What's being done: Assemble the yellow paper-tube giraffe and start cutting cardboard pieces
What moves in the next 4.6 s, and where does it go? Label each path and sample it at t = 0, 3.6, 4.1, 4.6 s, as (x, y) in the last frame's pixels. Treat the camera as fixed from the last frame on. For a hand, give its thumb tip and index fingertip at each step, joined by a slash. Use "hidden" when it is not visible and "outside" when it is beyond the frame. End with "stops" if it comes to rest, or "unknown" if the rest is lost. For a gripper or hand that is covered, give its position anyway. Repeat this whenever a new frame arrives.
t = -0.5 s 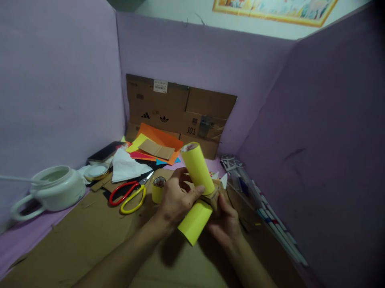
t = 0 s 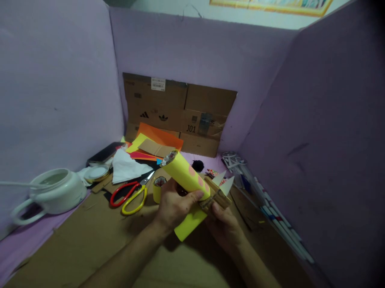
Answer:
left hand: (203, 191)/(196, 184) (164, 202)/(162, 185) stops

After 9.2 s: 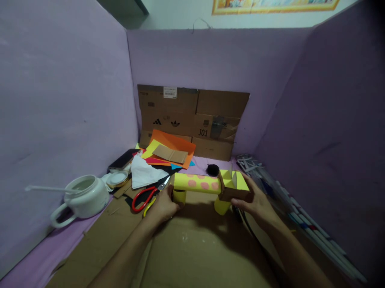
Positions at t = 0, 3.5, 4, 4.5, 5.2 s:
left hand: (182, 205)/(182, 190) (179, 211)/(181, 198) (180, 211)/(180, 197) (174, 208)/(174, 182) (167, 184)/(163, 179)

